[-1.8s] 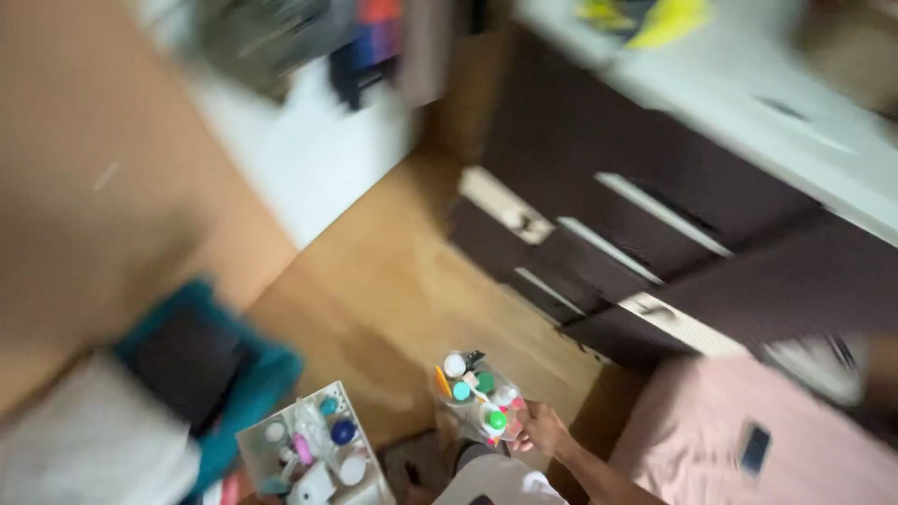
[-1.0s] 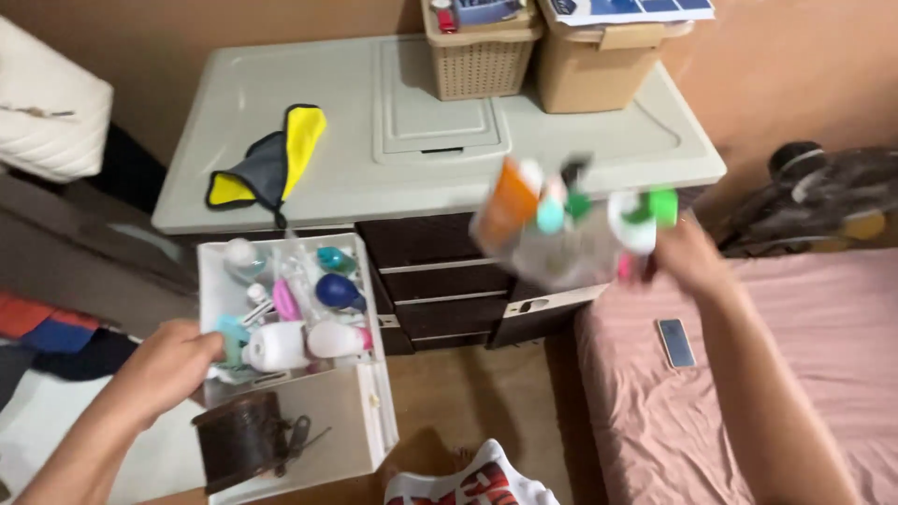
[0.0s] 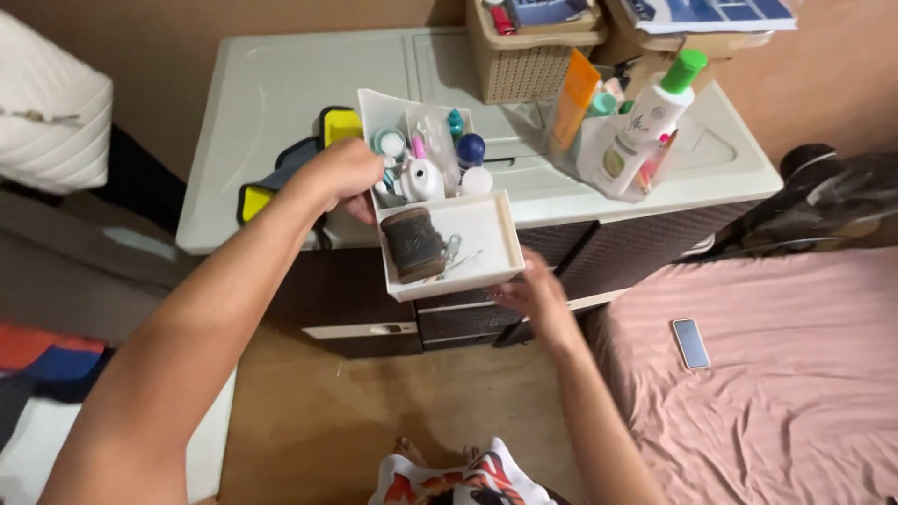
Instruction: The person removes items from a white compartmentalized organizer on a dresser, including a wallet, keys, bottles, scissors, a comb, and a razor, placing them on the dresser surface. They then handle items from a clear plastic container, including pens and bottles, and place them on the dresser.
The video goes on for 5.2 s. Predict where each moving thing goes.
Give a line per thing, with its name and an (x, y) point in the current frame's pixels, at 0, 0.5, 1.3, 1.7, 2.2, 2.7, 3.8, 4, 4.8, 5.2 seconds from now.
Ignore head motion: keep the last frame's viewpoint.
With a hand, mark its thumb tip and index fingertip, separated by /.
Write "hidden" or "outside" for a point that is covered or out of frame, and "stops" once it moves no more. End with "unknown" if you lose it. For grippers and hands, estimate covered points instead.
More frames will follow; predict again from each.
white compartmentalized organizer: (438, 203) (450, 188) (392, 232) (364, 288) (369, 352) (355, 252) (362, 172) (333, 152) (316, 144) (316, 144)
yellow and gray cloth: (292, 168) (292, 168) (253, 281) (251, 245) (260, 244) (360, 390) (257, 369) (288, 379) (397, 361) (463, 236)
left hand: (383, 169)/(379, 177) (349, 112)/(359, 142) (293, 327)/(264, 278) (247, 242)/(250, 232) (246, 272)/(265, 268) (371, 320)/(357, 308) (260, 368)/(244, 371) (289, 381)/(281, 374) (385, 360)/(398, 354) (455, 255)/(460, 233)
right hand: (533, 255)/(514, 245) (518, 222)/(485, 217) (455, 285)/(406, 265) (431, 338)/(390, 314) (466, 364)/(409, 348) (446, 312)/(409, 284) (345, 243)/(399, 217) (306, 255)/(340, 195) (432, 332)/(421, 311) (469, 251)/(480, 223)

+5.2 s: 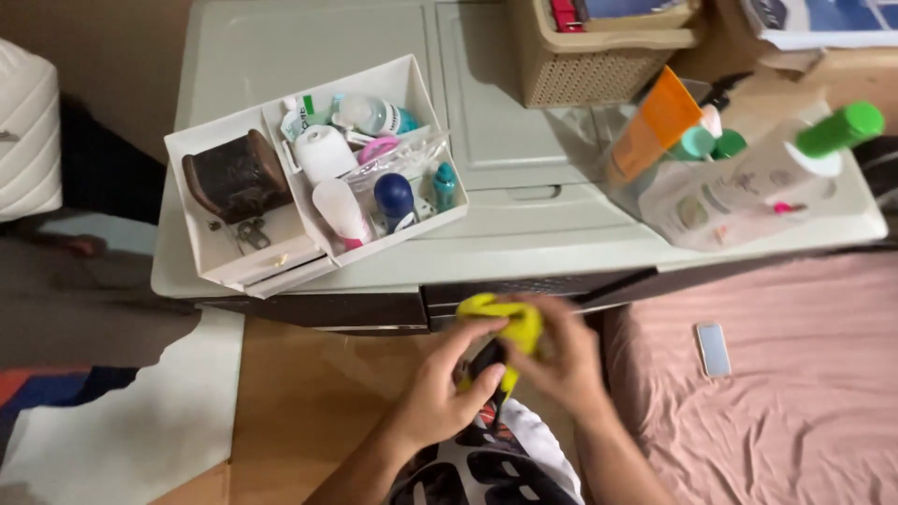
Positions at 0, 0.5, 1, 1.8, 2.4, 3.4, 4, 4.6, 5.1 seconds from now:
white compartmentalized organizer: (317, 177) (315, 161) (325, 125) (285, 130) (284, 133) (280, 123) (280, 123) (280, 123) (311, 88)
yellow and gray cloth: (502, 334) (561, 213) (410, 247) (527, 188) (534, 224) stops
left hand: (491, 361)/(497, 324) (300, 251)/(240, 254) (237, 211)/(204, 187) (159, 247)/(144, 226) (227, 231)/(184, 184) (20, 262)/outside (18, 346)/(19, 322) (222, 240)/(162, 162) (260, 193)/(240, 152)
right hand: (505, 337)/(521, 305) (530, 240)/(547, 197) (387, 279)/(394, 228) (504, 244)/(493, 195) (419, 191)/(423, 161) (222, 381)/(216, 375) unknown

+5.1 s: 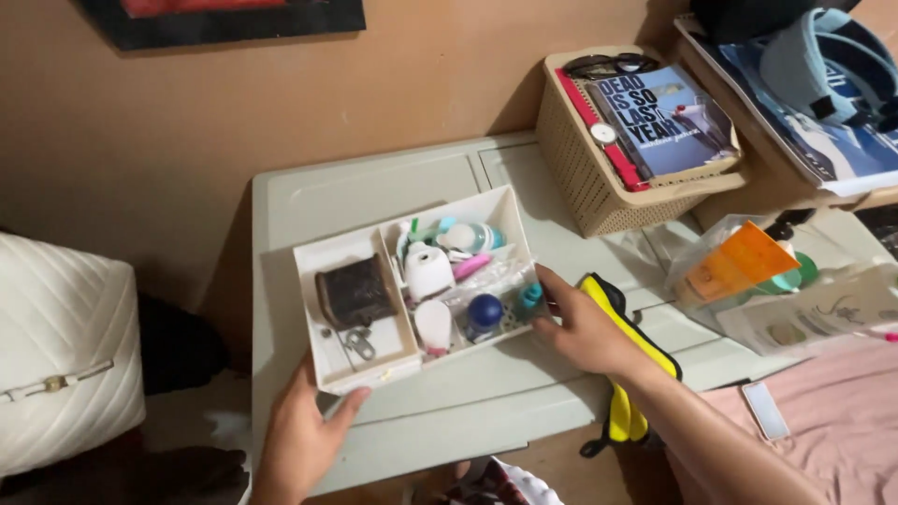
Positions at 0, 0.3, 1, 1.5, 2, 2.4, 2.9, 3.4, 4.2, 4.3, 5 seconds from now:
white compartmentalized organizer: (417, 288) (380, 209) (453, 157) (462, 154) (467, 142) stops
small dark brown case: (354, 292) (354, 292) (354, 292) (354, 292) (354, 292) (426, 114) (458, 117) (446, 253) (450, 262) stops
left hand: (363, 389)/(335, 347) (328, 294)/(286, 255) (398, 221)/(370, 196) (422, 215)/(381, 175) (407, 212)/(373, 139) (425, 145)/(425, 88) (461, 156)/(446, 90) (452, 278)/(448, 225) (394, 145)/(405, 142) (392, 141)/(399, 143) (399, 140)/(406, 143)
right hand: (539, 323)/(512, 273) (476, 250)/(477, 196) (518, 186)/(526, 167) (530, 200)/(560, 146) (513, 233)/(511, 195) (500, 211)/(491, 194) (486, 195)/(487, 153) (467, 276)/(460, 235) (475, 279)/(462, 238) stops

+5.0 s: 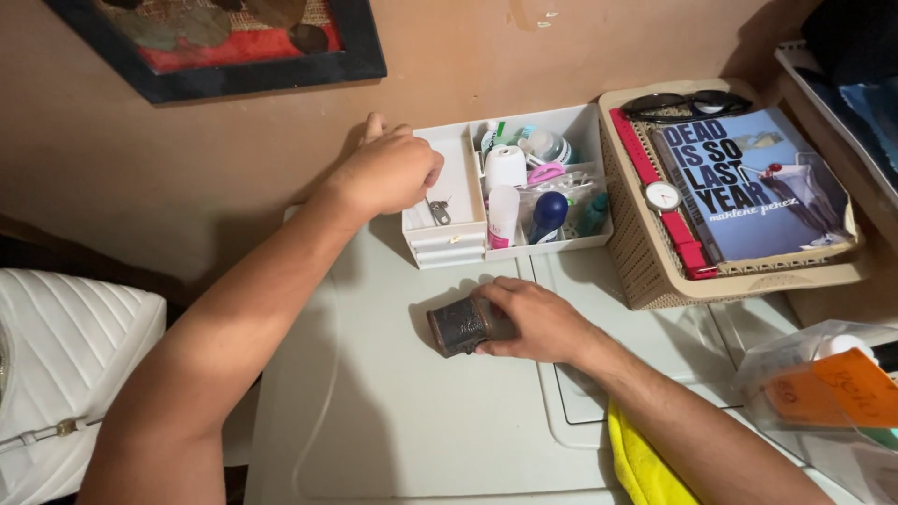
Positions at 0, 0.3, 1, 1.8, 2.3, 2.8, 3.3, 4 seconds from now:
thin metal pick: (428, 208) (427, 192) (447, 204) (452, 197) (459, 194) (459, 194) hidden hidden
small metal keys: (441, 212) (441, 212) (441, 212) (441, 212) (441, 212) (441, 212) (460, 218) (456, 218)
left hand: (417, 187)/(424, 190) (414, 157)/(419, 160) (422, 197)/(421, 202) (419, 197)/(424, 197) (418, 217)/(425, 207) (439, 209)/(434, 199) (444, 219)/(442, 213) (419, 195)/(409, 185)
right hand: (483, 349)/(475, 298) (484, 350)/(475, 298) (483, 347)/(475, 297) (484, 347)/(475, 297) (483, 347)/(474, 296) (482, 348)/(474, 297) (481, 348)/(474, 298) (477, 356)/(457, 281)

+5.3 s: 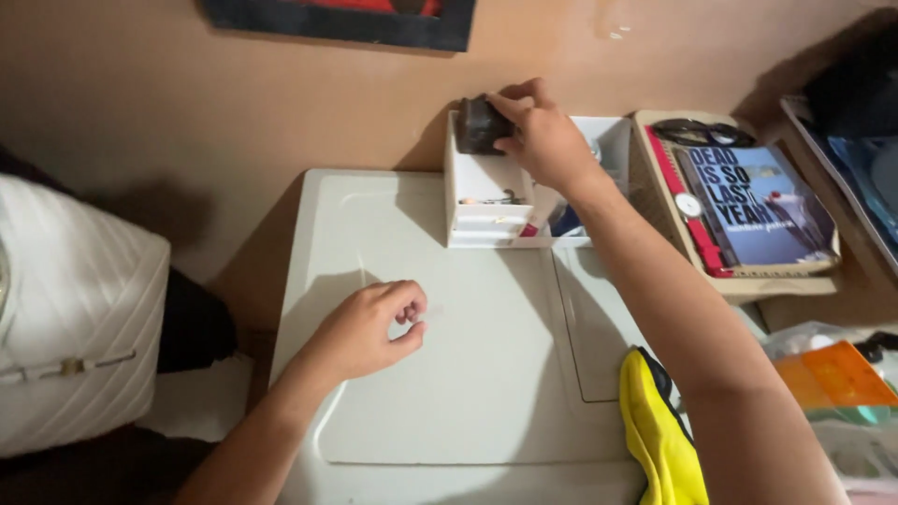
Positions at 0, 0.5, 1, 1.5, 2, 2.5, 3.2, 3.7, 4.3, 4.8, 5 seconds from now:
small clear plastic cap: (431, 311) (495, 312) (556, 313) (555, 307) (551, 323) (548, 329) (552, 322) (541, 336) stops
small clear bottle of blue liquid: (584, 148) (584, 148) (584, 148) (584, 148) (593, 146) (603, 149) (558, 251) (473, 286) stops
white and pink deodorant bottle: (539, 206) (539, 206) (539, 206) (539, 206) (539, 206) (539, 206) (539, 206) (539, 206) (546, 255) (467, 342) (467, 342)
dark blue roll-on deodorant: (564, 222) (564, 222) (564, 222) (564, 222) (564, 222) (564, 222) (564, 222) (572, 214) (580, 239) (513, 311) (513, 311)
clear plastic bag of floss picks: (591, 190) (591, 190) (591, 190) (591, 190) (591, 190) (591, 190) (591, 190) (591, 190) (591, 190) (591, 190) (558, 197)
left hand: (417, 326)/(411, 319) (453, 344)/(455, 331) (561, 304)/(567, 292) (555, 164)/(560, 145) (559, 175)/(569, 145) (598, 150)/(596, 129) (560, 237)/(568, 229) (511, 265)/(506, 230) (538, 260)/(559, 226) (537, 289)/(511, 263) (548, 184)/(557, 161)
right hand: (503, 147)/(490, 93) (557, 287)/(560, 283) (570, 322)/(573, 311) (575, 320)/(566, 307) (580, 335)/(564, 322) (575, 337)/(562, 328) (575, 328)/(571, 329) (592, 254)/(597, 212) (592, 251)/(609, 209) (545, 293)/(541, 255) (590, 212)/(587, 180)

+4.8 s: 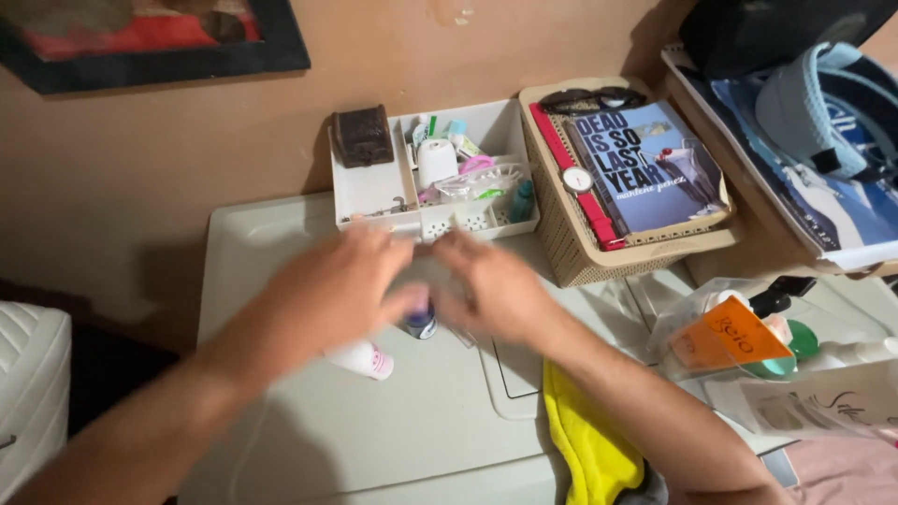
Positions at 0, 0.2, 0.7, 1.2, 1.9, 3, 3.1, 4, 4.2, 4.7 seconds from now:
clear plastic bag of floss picks: (480, 182) (465, 187) (465, 183) (482, 284) (524, 304) (523, 320) stops
white plug-in device: (436, 161) (447, 160) (439, 153) (440, 166) (529, 254) (525, 258) (530, 253) stops
pink scissors: (476, 166) (476, 166) (476, 166) (476, 166) (476, 166) (476, 166) (476, 166) hidden hidden (615, 141)
left hand: (424, 290)/(398, 268) (438, 179)/(441, 153) (420, 167)/(440, 138) (420, 172)/(441, 153) (487, 264)/(507, 258) (512, 276)/(517, 262) (514, 264)/(520, 249) (502, 147)/(496, 146) (497, 144)/(494, 140) (625, 134)/(623, 117)
right hand: (434, 293)/(427, 254) (487, 199)/(476, 168) (484, 161)/(488, 165) (519, 254)/(522, 257) (558, 309)/(564, 299) (564, 316)/(565, 313) (564, 317)/(565, 311) (551, 319)/(555, 290) (557, 313)/(563, 289) (561, 309)/(563, 282)

